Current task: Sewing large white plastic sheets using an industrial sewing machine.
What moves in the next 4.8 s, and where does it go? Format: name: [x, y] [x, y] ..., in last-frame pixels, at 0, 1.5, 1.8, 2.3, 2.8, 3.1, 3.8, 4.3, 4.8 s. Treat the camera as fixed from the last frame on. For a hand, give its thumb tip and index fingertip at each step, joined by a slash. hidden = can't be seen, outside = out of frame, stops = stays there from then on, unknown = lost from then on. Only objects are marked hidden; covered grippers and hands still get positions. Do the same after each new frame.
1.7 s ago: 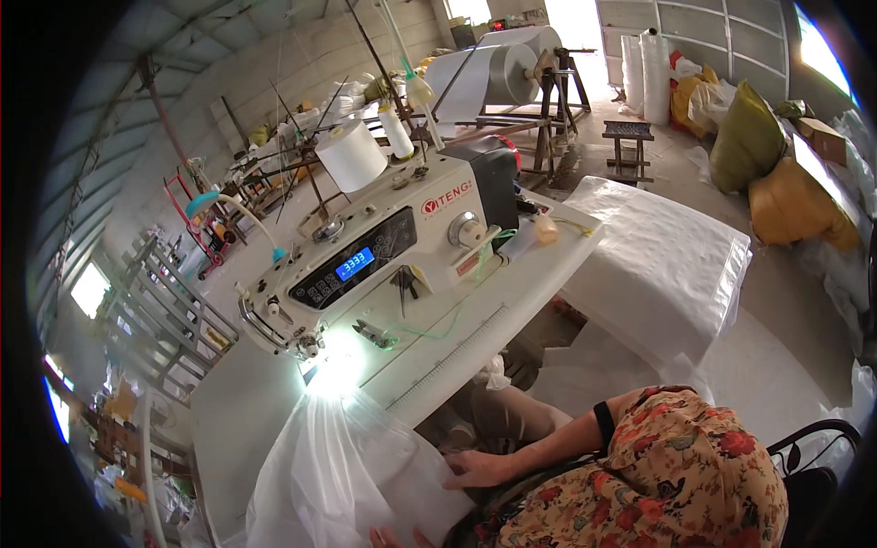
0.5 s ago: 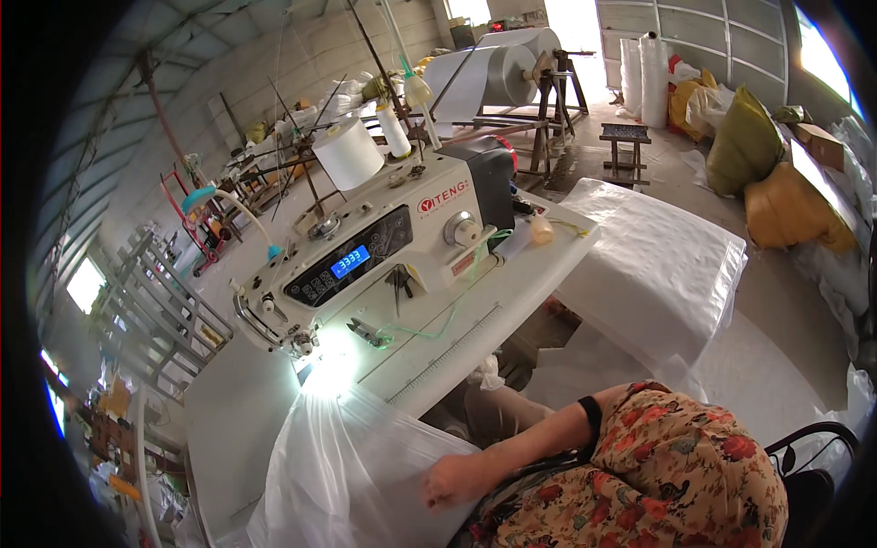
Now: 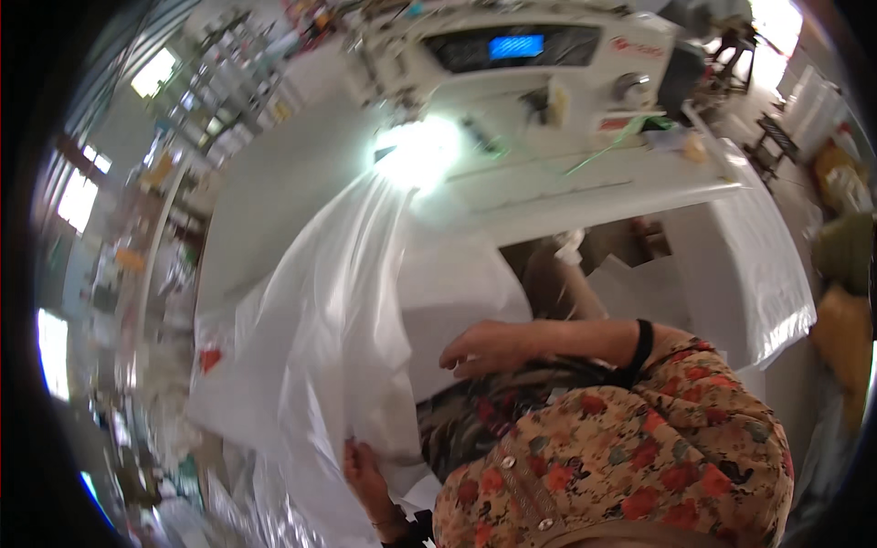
large translucent white plastic sheet: [349, 329] [352, 321] [352, 308] [348, 318] [347, 327] [343, 334] [349, 332] [341, 340] [338, 325]
left hand: [359, 447]/[351, 435] [286, 357]/[293, 346] [248, 325]/[257, 311] [324, 357]/[335, 356] [340, 358]/[352, 362] [329, 350]/[341, 357] [342, 361]/[350, 355] [372, 354]/[375, 354] [350, 332]/[354, 330]
right hand: [459, 376]/[446, 368] [413, 225]/[406, 228] [398, 167]/[394, 147] [422, 189]/[420, 188] [413, 184]/[411, 169] [400, 195]/[398, 190] [472, 393]/[465, 387] [423, 231]/[428, 227] [433, 231]/[434, 234]

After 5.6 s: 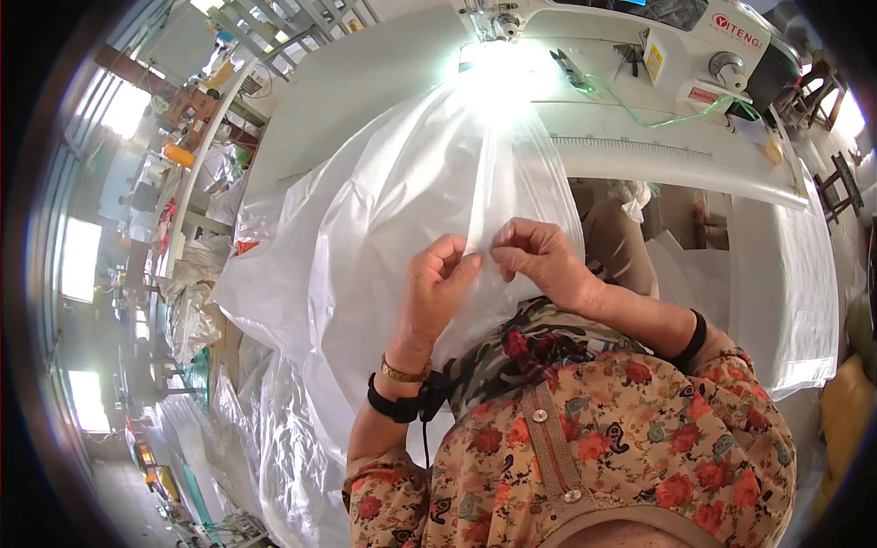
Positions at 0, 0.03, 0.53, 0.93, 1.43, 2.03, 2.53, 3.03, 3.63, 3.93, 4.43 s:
large translucent white plastic sheet: [377, 233] [378, 235] [402, 224] [407, 220] [426, 184] [438, 188] [391, 229] [396, 218] [380, 220] [385, 213] [411, 222]
left hand: [474, 253]/[474, 263] [476, 255]/[477, 264] [476, 253]/[469, 269] [415, 225]/[411, 237] [494, 258]/[483, 266] [515, 263]/[504, 268] [509, 260]/[507, 262] [497, 262]/[486, 272] [486, 278]/[482, 281] [504, 266]/[495, 262] [450, 98]/[448, 97]
right hand: [497, 246]/[498, 253] [494, 252]/[494, 260] [480, 311]/[481, 299] [414, 225]/[427, 198] [467, 245]/[464, 242] [545, 225]/[552, 230] [521, 321]/[535, 312] [515, 303]/[519, 297] [478, 240]/[465, 226] [516, 161]/[495, 144] [515, 174]/[508, 156]

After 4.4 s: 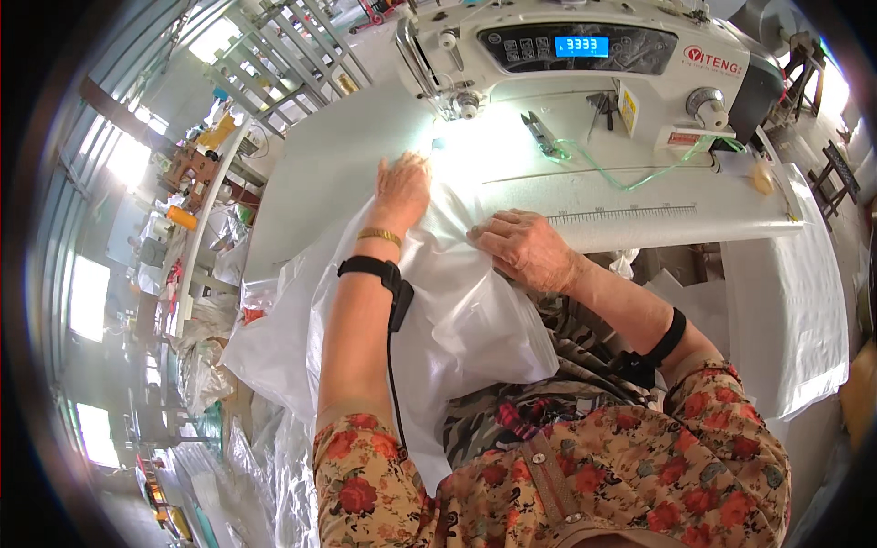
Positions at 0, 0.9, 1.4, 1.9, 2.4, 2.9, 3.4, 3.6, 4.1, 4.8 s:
large translucent white plastic sheet: [397, 308] [374, 313] [367, 306] [364, 308] [364, 309] [364, 311] [362, 310] [361, 310] [366, 301] [390, 326]
left hand: [427, 175]/[426, 174] [478, 172]/[460, 174] [460, 173]/[458, 166] [466, 170]/[470, 167] [468, 172]/[467, 157] [472, 166]/[472, 161] [470, 172]/[467, 168] [469, 170]/[466, 164] [466, 168]/[460, 157] [512, 358]/[498, 349]
right hand: [491, 258]/[483, 240] [489, 258]/[482, 247] [485, 165]/[482, 152] [481, 149]/[477, 146] [480, 151]/[477, 142] [490, 169]/[489, 163] [489, 167]/[483, 162] [494, 166]/[486, 161] [487, 173]/[488, 168] [535, 335]/[545, 330]

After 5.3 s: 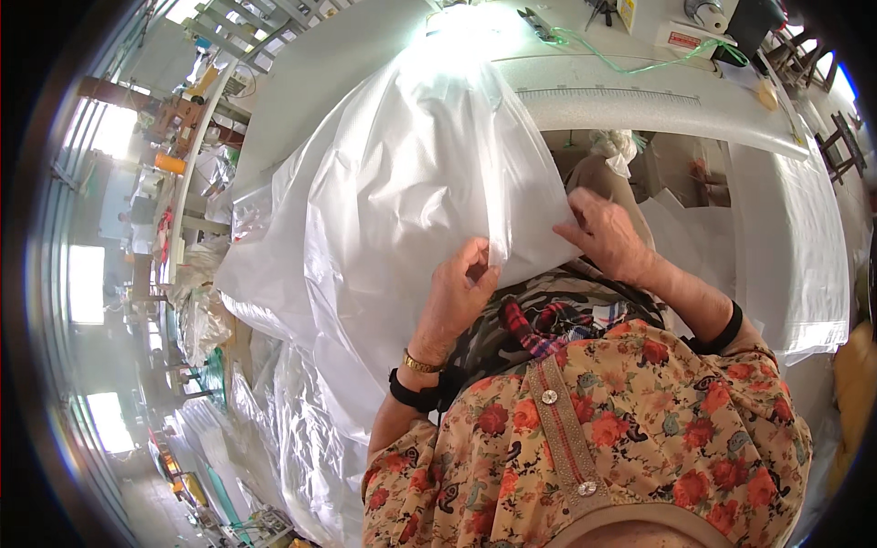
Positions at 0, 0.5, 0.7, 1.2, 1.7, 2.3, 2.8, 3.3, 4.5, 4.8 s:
large translucent white plastic sheet: [384, 219] [381, 221] [382, 223] [371, 227] [371, 205] [315, 169] [342, 210] [334, 239] [372, 237] [377, 216]
left hand: [498, 266]/[495, 256] [497, 222]/[493, 227] [507, 222]/[496, 231] [488, 230]/[478, 234] [464, 235]/[472, 240] [363, 211]/[355, 214] [431, 252]/[429, 253] [436, 260]/[428, 238] [507, 230]/[498, 198] [525, 229]/[525, 196]
right hand: [560, 221]/[576, 219] [495, 295]/[481, 268] [517, 289]/[507, 271] [538, 243]/[548, 237] [493, 301]/[498, 291] [340, 277]/[327, 267] [473, 183]/[475, 171] [447, 119]/[445, 108] [482, 43]/[493, 39] [482, 52]/[485, 47]

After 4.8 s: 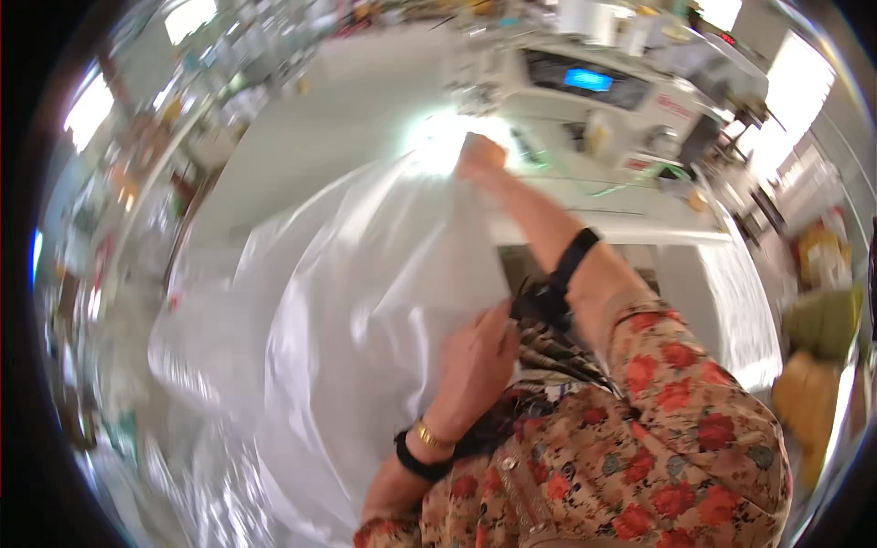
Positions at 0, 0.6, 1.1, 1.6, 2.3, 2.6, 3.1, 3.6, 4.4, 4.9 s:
large translucent white plastic sheet: [349, 308] [362, 278] [347, 305] [339, 304] [329, 283] [326, 269] [322, 274] [322, 252] [320, 279] [277, 290]
right hand: [459, 161]/[462, 156] [447, 168]/[447, 176] [460, 185]/[460, 182] [472, 174]/[468, 171] [457, 183]/[454, 184] [452, 162]/[453, 165] [462, 191]/[464, 193] [454, 171]/[454, 176] [479, 285]/[475, 251] [497, 349]/[482, 348]

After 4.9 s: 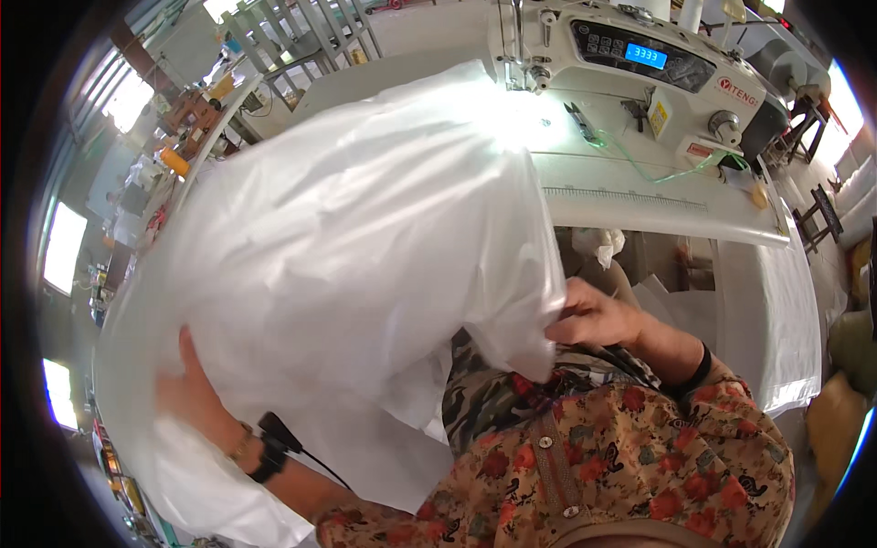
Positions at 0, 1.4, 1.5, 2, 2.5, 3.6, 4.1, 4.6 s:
large translucent white plastic sheet: [329, 260] [400, 252] [390, 254] [393, 258] [387, 276] [411, 272] [406, 280] [414, 274]
left hand: [189, 350]/[172, 357] [423, 269]/[425, 276] [407, 257]/[411, 266] [405, 233]/[405, 252] [454, 303]/[454, 307] [481, 294]/[478, 306] [528, 288]/[522, 297] [515, 298]/[509, 307]
right hand: [547, 330]/[532, 328] [553, 311]/[547, 316] [560, 303]/[565, 309] [475, 223]/[472, 201] [507, 344]/[525, 333] [558, 303]/[580, 272] [544, 313]/[556, 309] [519, 360]/[527, 342]

